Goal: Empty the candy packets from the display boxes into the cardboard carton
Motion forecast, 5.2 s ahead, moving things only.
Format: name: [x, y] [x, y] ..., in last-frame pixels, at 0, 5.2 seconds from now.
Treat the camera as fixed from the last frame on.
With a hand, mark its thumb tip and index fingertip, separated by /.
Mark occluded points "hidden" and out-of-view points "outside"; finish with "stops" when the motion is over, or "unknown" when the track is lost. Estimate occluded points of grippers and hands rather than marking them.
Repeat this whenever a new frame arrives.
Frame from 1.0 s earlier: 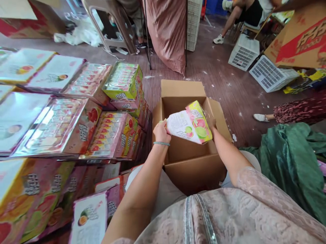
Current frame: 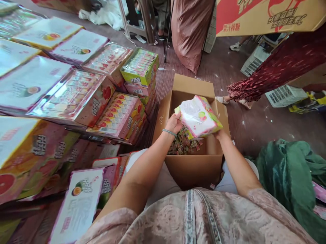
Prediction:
green guava candy box: [199, 117] [315, 203]
purple passion fruit candy box: [81, 203] [199, 119]
left hand: [182, 112]/[180, 111] [184, 105]/[191, 100]
right hand: [218, 113]/[205, 121] [220, 123]/[214, 121]

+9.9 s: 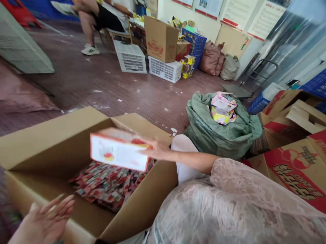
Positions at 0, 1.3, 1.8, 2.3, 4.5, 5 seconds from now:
red and white candy box: [122, 149] [233, 123] stops
red and white candy box: hidden hidden outside outside [80, 172] [57, 167]
left hand: [50, 201]/[59, 201] [95, 191]/[95, 192] outside outside [30, 188]/[39, 178] unknown

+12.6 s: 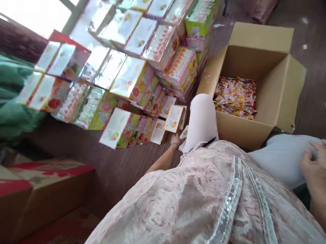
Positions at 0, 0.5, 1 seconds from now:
green guava candy box: [184, 134] [186, 137] [174, 140]
left hand: [184, 138]/[178, 134] [191, 142]/[184, 132] [171, 141]/[167, 134]
right hand: [301, 148]/[299, 136] [287, 144]/[286, 142] [266, 128]/[263, 124]

